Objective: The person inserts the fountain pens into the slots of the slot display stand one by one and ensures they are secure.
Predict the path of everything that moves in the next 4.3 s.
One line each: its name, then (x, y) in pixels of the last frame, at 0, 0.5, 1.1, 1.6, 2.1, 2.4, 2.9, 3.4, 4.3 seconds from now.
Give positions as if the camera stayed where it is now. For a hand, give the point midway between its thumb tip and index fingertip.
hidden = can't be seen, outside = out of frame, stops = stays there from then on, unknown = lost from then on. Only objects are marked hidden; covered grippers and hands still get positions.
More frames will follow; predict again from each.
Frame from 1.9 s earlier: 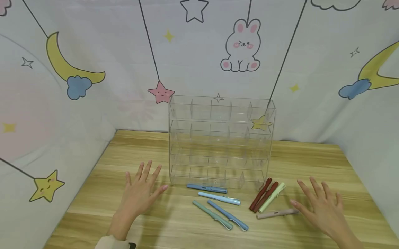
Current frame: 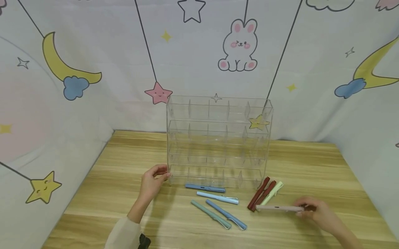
pale pink fountain pen: (280, 208) (249, 179) (208, 173) (192, 173) (185, 174) stops
right hand: (289, 208) (260, 180) (215, 173) (201, 172) (193, 174) (192, 174) (194, 174) (198, 175) (234, 220)

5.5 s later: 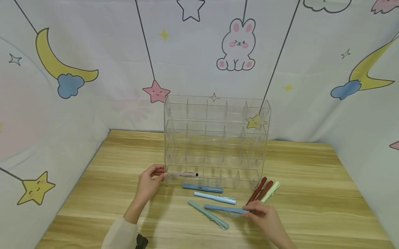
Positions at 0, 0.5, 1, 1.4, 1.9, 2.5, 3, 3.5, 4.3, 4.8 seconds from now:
medium blue fountain pen: (228, 210) (222, 179) (208, 176) stops
sage green fountain pen: (208, 215) (208, 215) (208, 215) (208, 215) (208, 215) (208, 215) (208, 215) (208, 214) (209, 217) (234, 191)
right hand: (238, 209) (233, 180) (213, 176) (208, 176) (212, 175) (211, 174) (214, 189) (216, 223) (220, 217) (247, 193)

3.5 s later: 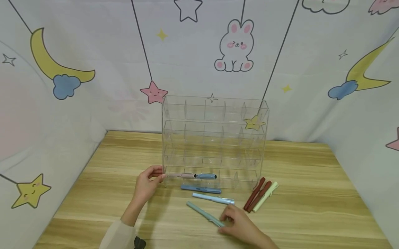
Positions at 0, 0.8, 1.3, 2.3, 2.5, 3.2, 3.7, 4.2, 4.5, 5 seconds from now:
sage green fountain pen: (206, 215) (207, 218) (233, 192) (224, 177) stops
right hand: (215, 224) (218, 218) (245, 194) (226, 177) (225, 177) (230, 177) (230, 177) (249, 183) (265, 186) (266, 190)

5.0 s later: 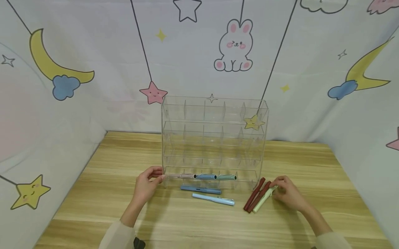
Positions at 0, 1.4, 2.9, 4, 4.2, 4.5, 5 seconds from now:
pale yellow fountain pen: (266, 197) (272, 199) (244, 179) stops
right hand: (266, 190) (276, 199) (239, 179) (248, 179) (248, 178) (252, 179) (261, 185)

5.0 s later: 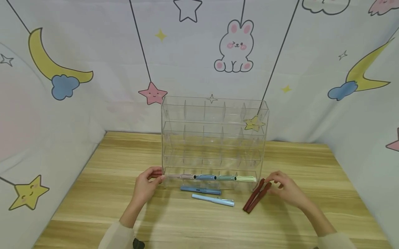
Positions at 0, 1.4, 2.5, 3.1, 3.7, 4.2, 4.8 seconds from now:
dark red fountain pen: (259, 198) (265, 210) (270, 211) (278, 180) (263, 179) (260, 180) (259, 180)
right hand: (261, 186) (265, 199) (272, 208) (280, 183) (263, 182) (255, 181) (260, 176)

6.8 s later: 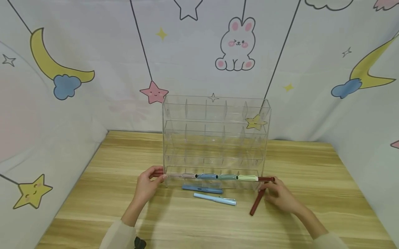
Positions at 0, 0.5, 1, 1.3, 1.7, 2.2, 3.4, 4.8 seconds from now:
dark red fountain pen: (259, 199) (263, 203) (265, 207) (266, 207) (272, 198) (275, 160) (261, 156) (261, 157)
right hand: (258, 193) (264, 198) (267, 206) (269, 208) (279, 197) (277, 163) (265, 153) (264, 177)

